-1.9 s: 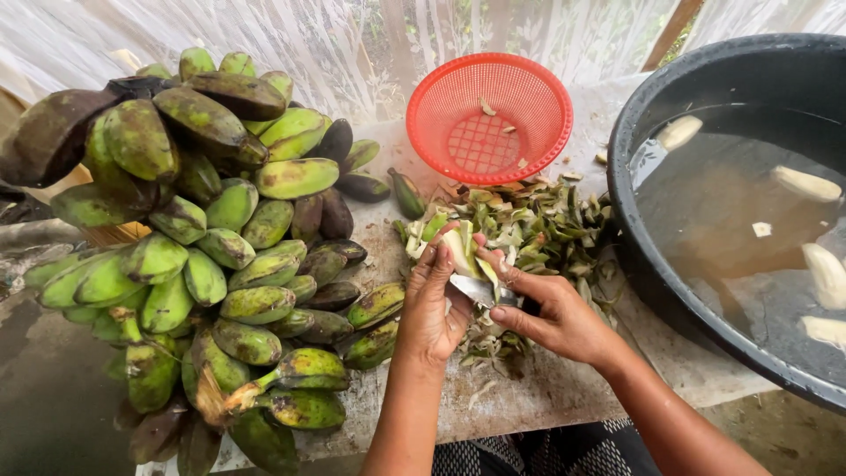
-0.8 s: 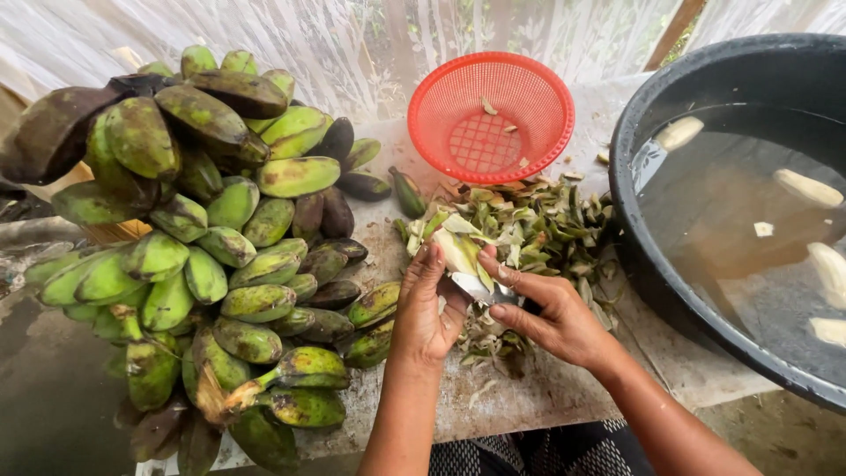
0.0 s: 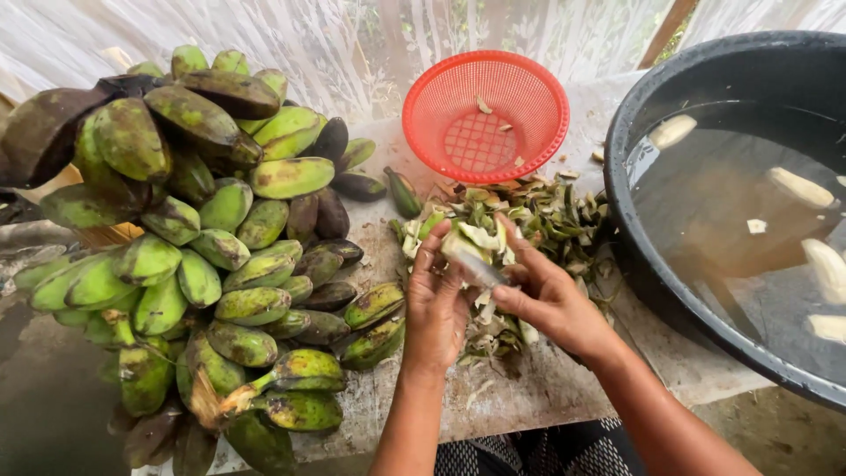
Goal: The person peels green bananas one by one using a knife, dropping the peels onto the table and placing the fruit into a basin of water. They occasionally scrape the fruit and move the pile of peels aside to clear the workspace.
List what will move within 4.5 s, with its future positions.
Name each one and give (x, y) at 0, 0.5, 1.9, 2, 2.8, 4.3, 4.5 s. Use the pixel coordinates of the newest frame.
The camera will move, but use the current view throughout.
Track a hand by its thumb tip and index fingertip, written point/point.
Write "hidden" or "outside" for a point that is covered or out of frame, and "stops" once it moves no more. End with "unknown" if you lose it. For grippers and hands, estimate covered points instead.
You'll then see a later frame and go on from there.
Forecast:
small green banana with pale flesh: (467, 246) (477, 259) (450, 247) (452, 250) (455, 253) (473, 286) (464, 272)
steel knife with dark handle: (496, 279) (519, 308) (499, 275) (490, 276) (498, 295) (566, 282) (534, 261)
left hand: (457, 262)/(449, 225) (487, 274)/(470, 241) (432, 251)/(433, 219) (436, 252)/(434, 220) (440, 247)/(449, 220) (461, 278)/(473, 242) (454, 268)/(462, 233)
right hand: (497, 295)/(503, 222) (503, 266)/(491, 239) (489, 290)/(477, 247) (490, 284)/(478, 248) (490, 318)/(477, 243) (541, 234)/(523, 197) (528, 264)/(518, 214)

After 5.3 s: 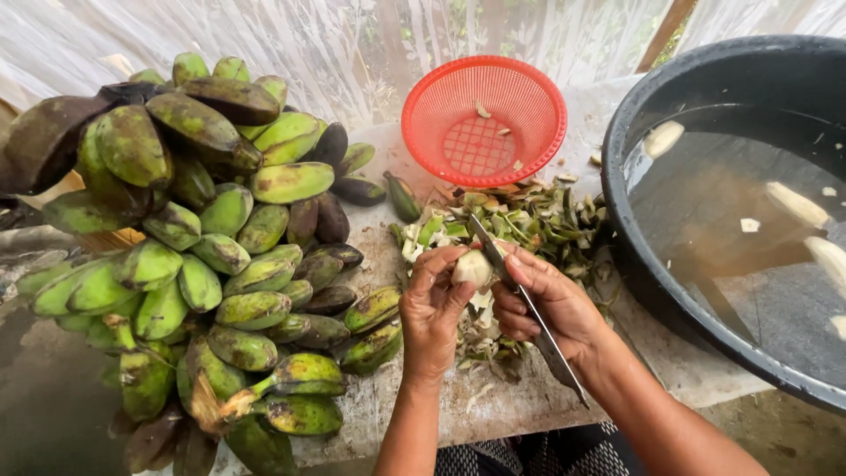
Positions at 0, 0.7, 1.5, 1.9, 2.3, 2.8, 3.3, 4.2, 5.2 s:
small green banana with pale flesh: (473, 268) (453, 253) (445, 254) (445, 256) (448, 260) (446, 261) (452, 264) (461, 268) (467, 262)
steel knife with dark handle: (526, 303) (486, 286) (554, 271) (486, 296) (491, 301) (492, 303) (493, 303) (548, 316) (518, 324)
left hand: (472, 280)/(462, 253) (445, 269)/(432, 232) (426, 266)/(425, 232) (425, 253)/(434, 224) (430, 257)/(442, 230) (429, 258)/(443, 231) (431, 260)/(444, 232) (450, 271)/(447, 238) (478, 279)/(459, 242)
right hand: (516, 263)/(484, 250) (478, 303)/(469, 245) (545, 229)/(532, 205) (479, 315)/(474, 250) (481, 321)/(469, 264) (482, 326)/(467, 263) (488, 321)/(474, 260) (519, 269)/(505, 223) (501, 297)/(482, 259)

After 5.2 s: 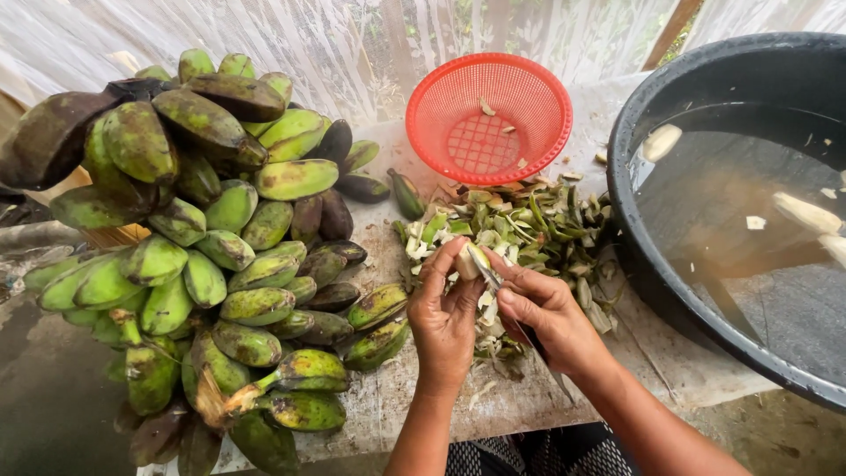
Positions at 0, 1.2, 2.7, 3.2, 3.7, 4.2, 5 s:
steel knife with dark handle: (521, 323) (494, 296) (527, 308) (503, 305) (503, 295) (568, 272) (503, 310)
left hand: (481, 277)/(462, 240) (431, 264)/(432, 226) (453, 284)/(444, 247) (436, 258)/(442, 227) (437, 259)/(450, 234) (441, 260)/(463, 236) (437, 262)/(460, 245)
right hand: (504, 296)/(485, 257) (487, 316)/(476, 248) (526, 254)/(492, 242) (493, 327)/(480, 253) (499, 316)/(486, 270) (564, 212)/(549, 229) (496, 329)/(475, 264)

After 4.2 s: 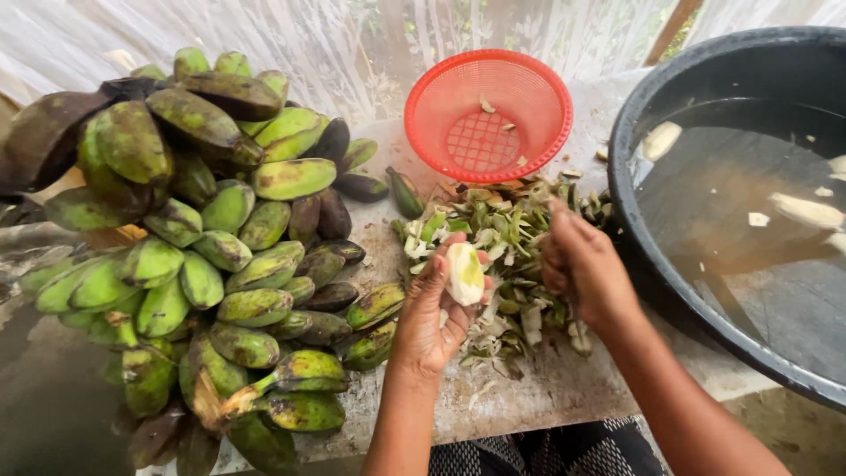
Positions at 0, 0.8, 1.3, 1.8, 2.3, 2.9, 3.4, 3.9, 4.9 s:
small green banana with pale flesh: (464, 272) (460, 274) (450, 271) (457, 273) (451, 261) (455, 265) stops
steel knife with dark handle: (566, 271) (501, 310) (550, 299) (494, 310) (500, 252) (497, 268) (493, 268) (496, 257) (495, 261)
left hand: (438, 260)/(460, 236) (434, 262)/(457, 245) (421, 256)/(448, 237) (427, 260)/(452, 242) (435, 240)/(453, 228) (442, 240)/(457, 231) (440, 239)/(462, 222) (440, 240)/(456, 215) (448, 247)/(463, 228)
right hand: (562, 211)/(546, 228) (493, 329)/(472, 264) (529, 258)/(505, 239) (487, 330)/(479, 252) (508, 258)/(517, 271) (501, 275)/(514, 281) (502, 278)/(509, 293) (504, 265)/(511, 280) (499, 266)/(513, 283)

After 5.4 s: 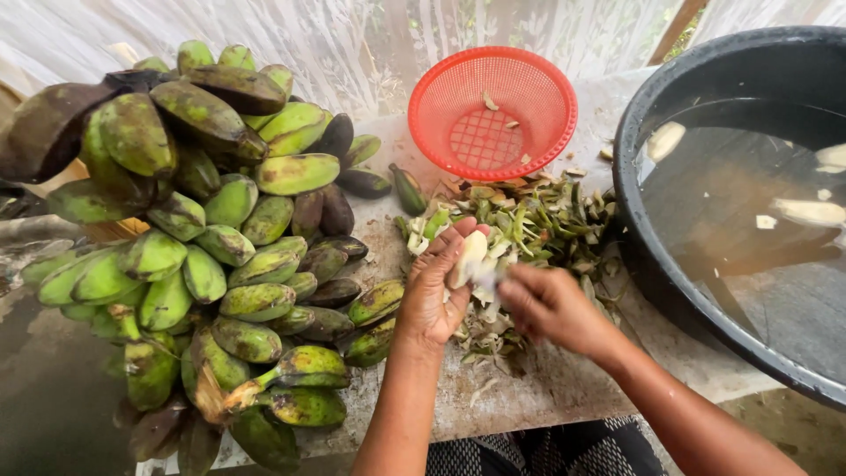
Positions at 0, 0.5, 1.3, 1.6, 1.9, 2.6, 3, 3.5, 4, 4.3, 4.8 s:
steel knife with dark handle: (490, 278) (499, 280) (502, 262) (500, 287) (504, 268) (487, 315) (512, 263) (513, 263) (514, 269) (487, 310) (496, 264)
left hand: (456, 243)/(467, 227) (462, 248)/(471, 229) (466, 253)/(472, 225) (462, 250)/(472, 224) (463, 248)/(473, 226) (463, 248)/(469, 226) (456, 253)/(474, 232) (457, 256)/(471, 232) (459, 255)/(467, 230) (458, 252)/(471, 231) (439, 244)/(474, 238)
right hand: (503, 288)/(501, 303) (504, 293)/(502, 308) (512, 267)/(520, 288) (509, 296)/(501, 305) (511, 271)/(522, 294) (489, 319)/(496, 316) (521, 269)/(523, 287) (523, 272)/(513, 282) (520, 277)/(524, 296) (492, 319)/(508, 318) (504, 276)/(504, 291)

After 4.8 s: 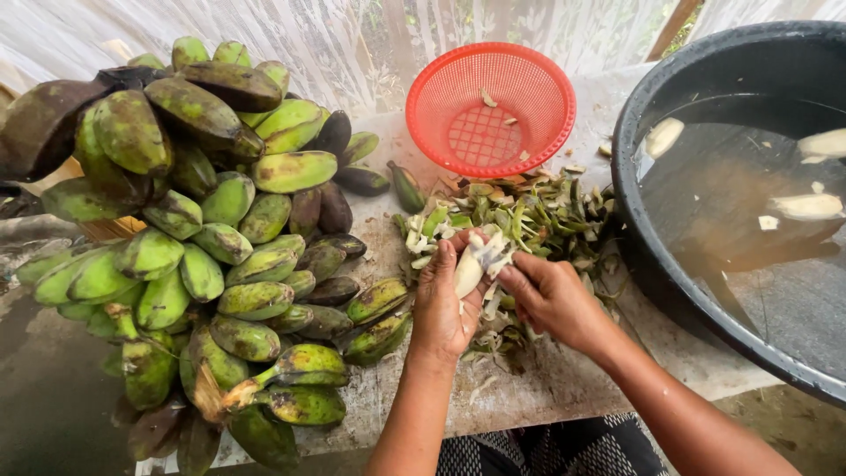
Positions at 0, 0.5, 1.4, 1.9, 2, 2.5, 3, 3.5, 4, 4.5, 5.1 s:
small green banana with pale flesh: (468, 268) (465, 272) (462, 271) (465, 272) (460, 272) (460, 270) (461, 273) (460, 284) (462, 274) (479, 283) (470, 285)
steel knife with dark handle: (494, 262) (494, 260) (493, 264) (486, 304) (501, 271) (495, 276) (503, 270) (515, 269) (559, 303) (510, 292) (507, 301)
left hand: (437, 242)/(472, 236) (455, 245)/(467, 232) (458, 251)/(463, 232) (452, 252)/(460, 236) (446, 251)/(457, 233) (452, 252)/(457, 232) (450, 261)/(457, 242) (439, 267)/(456, 252) (433, 252)/(484, 248) (476, 274)/(493, 254) (442, 264)/(479, 260)
right hand: (502, 274)/(503, 289) (501, 270)/(506, 285) (504, 280)/(506, 292) (492, 310)/(506, 327) (511, 281)/(519, 301) (503, 287)/(523, 295) (511, 291)/(499, 241) (515, 280)/(504, 248) (553, 268)/(528, 247) (514, 316)/(500, 268) (503, 320)/(494, 255)

